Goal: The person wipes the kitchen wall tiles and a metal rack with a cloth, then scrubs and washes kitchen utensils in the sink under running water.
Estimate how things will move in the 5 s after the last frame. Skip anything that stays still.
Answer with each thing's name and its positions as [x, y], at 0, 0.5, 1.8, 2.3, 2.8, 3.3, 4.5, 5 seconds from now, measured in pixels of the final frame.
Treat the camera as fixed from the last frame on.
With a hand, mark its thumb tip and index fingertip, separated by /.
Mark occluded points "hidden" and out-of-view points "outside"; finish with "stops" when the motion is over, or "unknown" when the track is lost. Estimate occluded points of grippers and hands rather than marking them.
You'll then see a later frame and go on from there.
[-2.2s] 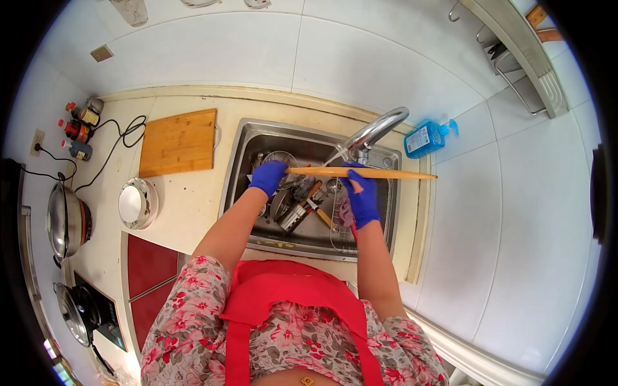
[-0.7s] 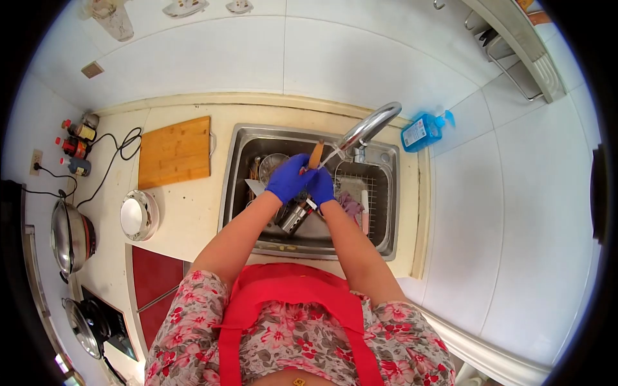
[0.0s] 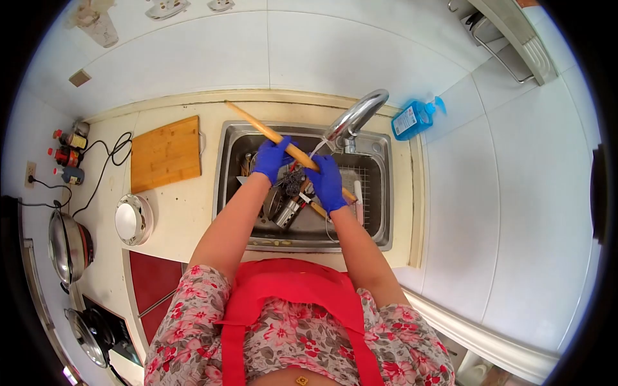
long wooden rolling pin: [293, 152] [318, 181] [360, 198] stops
red Y-shaped peeler: hidden hidden hidden [350, 192] [329, 182] [320, 169] [276, 168] [297, 169]
pinkish purple dishcloth: [341, 199] [341, 199] [341, 199] [342, 186] [323, 175] [300, 173] [297, 168] [304, 171]
left hand: [290, 140]/[289, 139] [250, 146]/[251, 145] [307, 169]/[306, 170] [307, 170]/[304, 169] [314, 165]/[313, 164] [286, 152]/[285, 154] [280, 171]/[278, 165] [303, 177]/[303, 166]
right hand: [307, 170]/[313, 159] [333, 193]/[333, 182] [349, 212]/[352, 211] [351, 208]/[359, 207] [336, 195]/[342, 189] [328, 187]/[327, 187] [309, 160]/[310, 151] [312, 159]/[309, 159]

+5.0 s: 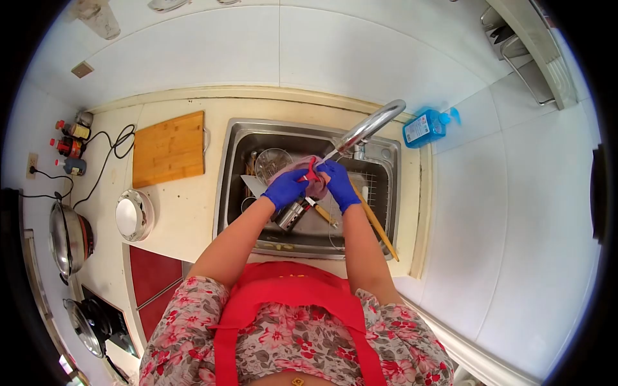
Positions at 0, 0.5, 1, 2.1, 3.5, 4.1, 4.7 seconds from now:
red Y-shaped peeler: [304, 178] [303, 182] [304, 180] [286, 172] [295, 180] [301, 179] [301, 176]
pinkish purple dishcloth: [311, 177] [316, 190] [320, 183] [311, 191] [306, 208] stops
steel wool scrubber: hidden hidden hidden [296, 190] [311, 192] [315, 176] [318, 173]
left hand: [310, 185]/[310, 173] [310, 190]/[311, 178] [309, 186]/[310, 174] [291, 175]/[287, 171] [306, 180]/[299, 179] stops
right hand: [320, 166]/[317, 165] [322, 174]/[316, 174] [325, 171]/[322, 168] [311, 188]/[314, 184] [316, 193]/[318, 180] [314, 180]/[318, 176] [319, 176]/[326, 175]

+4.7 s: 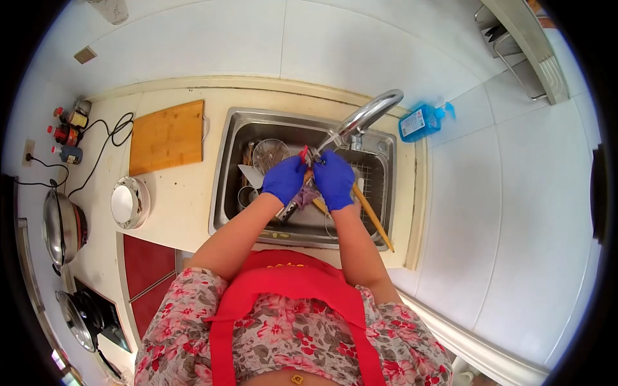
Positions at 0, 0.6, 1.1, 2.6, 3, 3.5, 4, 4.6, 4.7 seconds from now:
red Y-shaped peeler: [300, 162] [287, 159] [285, 162] [309, 132] [316, 132] [356, 194] [346, 188] stops
steel wool scrubber: [317, 159] [321, 162] [333, 161] hidden [309, 177] [309, 177] [309, 177] hidden hidden
white knife sheath: [360, 184] [360, 184] [360, 184] [360, 184] [360, 184] [360, 184] [360, 184] [314, 142] [309, 140]
pink knife handle cover: [357, 208] [357, 208] [357, 208] [357, 208] [357, 208] [357, 208] [357, 208] [324, 173] [318, 169]
left hand: [305, 166]/[300, 166] [294, 161]/[292, 163] [285, 166]/[288, 148] [305, 142]/[308, 143] [314, 145]/[314, 144] [319, 153]/[321, 157] [315, 154]/[316, 154] [324, 160]/[320, 144] [319, 151]/[307, 129]
right hand: [318, 162]/[325, 161] [317, 166]/[324, 164] [333, 161]/[336, 156] [305, 157]/[305, 147] [314, 159]/[316, 152] [353, 217]/[354, 216] [356, 205]/[362, 198] [318, 178]/[321, 163] [313, 175]/[321, 154]

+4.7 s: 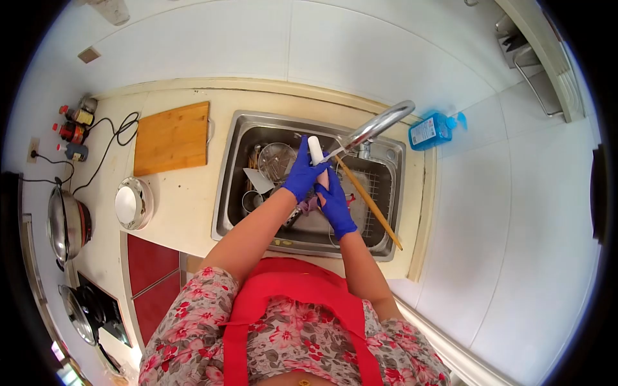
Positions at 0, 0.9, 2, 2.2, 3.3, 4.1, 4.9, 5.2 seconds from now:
pinkish purple dishcloth: [308, 205] [308, 205] [308, 205] [308, 205] [308, 205] [308, 205] [315, 166] [320, 161]
small knife with white peeler end: [320, 165] [321, 157] [312, 170] [313, 169] [307, 176] [292, 175] [312, 176] [312, 182]
white knife sheath: [315, 149] [319, 137] [318, 153] [317, 153] [314, 159] [299, 160] [325, 154] [324, 157]
pink knife handle cover: [323, 180] [319, 170] [296, 192] [298, 190] [287, 197] [282, 189] [300, 189] [294, 195]
left hand: [325, 161]/[313, 138] [329, 144]/[327, 148] [310, 169]/[313, 167] [311, 173]/[311, 167] [312, 167]/[317, 175] [296, 171]/[300, 175] [314, 182]/[319, 171] [319, 188]/[321, 183]
right hand: [318, 185]/[327, 164] [320, 173]/[312, 174] [319, 149]/[313, 146] [312, 157]/[317, 145] [316, 160]/[319, 142] [320, 166]/[316, 165] [309, 174]/[317, 152] [316, 163]/[319, 155]

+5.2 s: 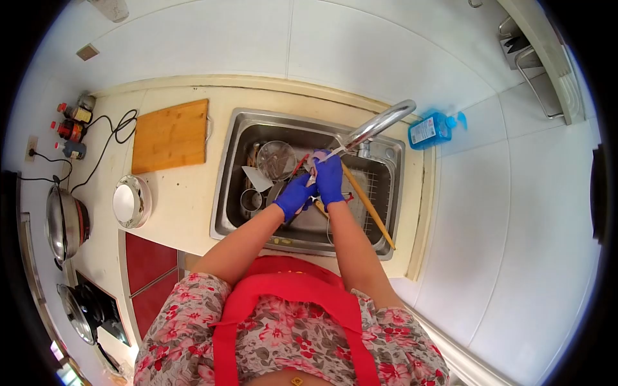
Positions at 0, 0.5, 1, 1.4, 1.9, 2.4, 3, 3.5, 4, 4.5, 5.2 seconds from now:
pinkish purple dishcloth: [320, 159] [310, 167] [327, 170] [330, 173] [329, 174] [334, 183] [315, 170] [337, 163] [336, 161] [324, 181] [310, 168]
small knife with white peeler end: [311, 180] [297, 182] [299, 184] [279, 159] [309, 172] [316, 171] [310, 180] [336, 175] [330, 176] [315, 169] [313, 160]
white knife sheath: [324, 157] [322, 162] [320, 168] [319, 157] hidden hidden [359, 215] stops
pink knife handle cover: [295, 197] [288, 202] [277, 206] [274, 186] [299, 195] [303, 193] [302, 197] [303, 184] stops
left hand: [318, 187]/[321, 182] [307, 179]/[309, 176] [296, 194]/[298, 194] [288, 167]/[286, 165] [311, 175]/[313, 177] [317, 177]/[319, 178] [315, 183]/[314, 188] [313, 187]/[312, 189] [310, 181]/[306, 183] stops
right hand: [315, 162]/[318, 154] [303, 168]/[311, 150] [334, 148]/[329, 148] [332, 156]/[328, 157] [325, 174]/[334, 167] [341, 175]/[332, 175] [318, 166]/[315, 166] [351, 162]/[349, 161] [344, 157]/[338, 157] [318, 180]/[318, 173] [316, 173]/[311, 170]

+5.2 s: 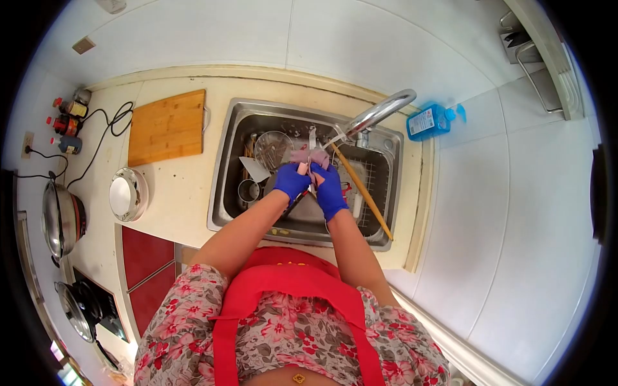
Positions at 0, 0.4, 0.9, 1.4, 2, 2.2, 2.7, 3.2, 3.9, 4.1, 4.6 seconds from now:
pinkish purple dishcloth: [309, 157] [318, 167] [316, 168] [319, 184] hidden hidden hidden hidden [343, 210] [343, 210] [314, 162]
small knife with white peeler end: [312, 150] [305, 157] [304, 160] [300, 177] hidden hidden hidden [293, 136] [308, 165] [312, 159] [322, 150]
pink knife handle cover: [302, 169] [296, 167] [294, 164] [291, 165] [290, 162] [289, 161] [294, 159] [274, 144] [288, 162] [286, 179] [304, 192]
left hand: [310, 172]/[306, 174] [309, 174]/[302, 174] [302, 169]/[297, 166] [298, 166]/[296, 172] [300, 163]/[296, 169] [300, 160]/[296, 169] [303, 159]/[301, 161] [281, 145]/[278, 145] [295, 169]/[288, 172] [301, 165]/[300, 166] [313, 174]/[313, 173]
right hand: [314, 163]/[310, 159] [319, 161]/[314, 163] [303, 167]/[300, 162] [323, 180]/[324, 173] [323, 172]/[324, 168] [308, 153]/[307, 151] [298, 140]/[298, 141] [296, 144]/[298, 144] [355, 202]/[356, 203] [351, 219]/[352, 219] [320, 163]/[316, 163]

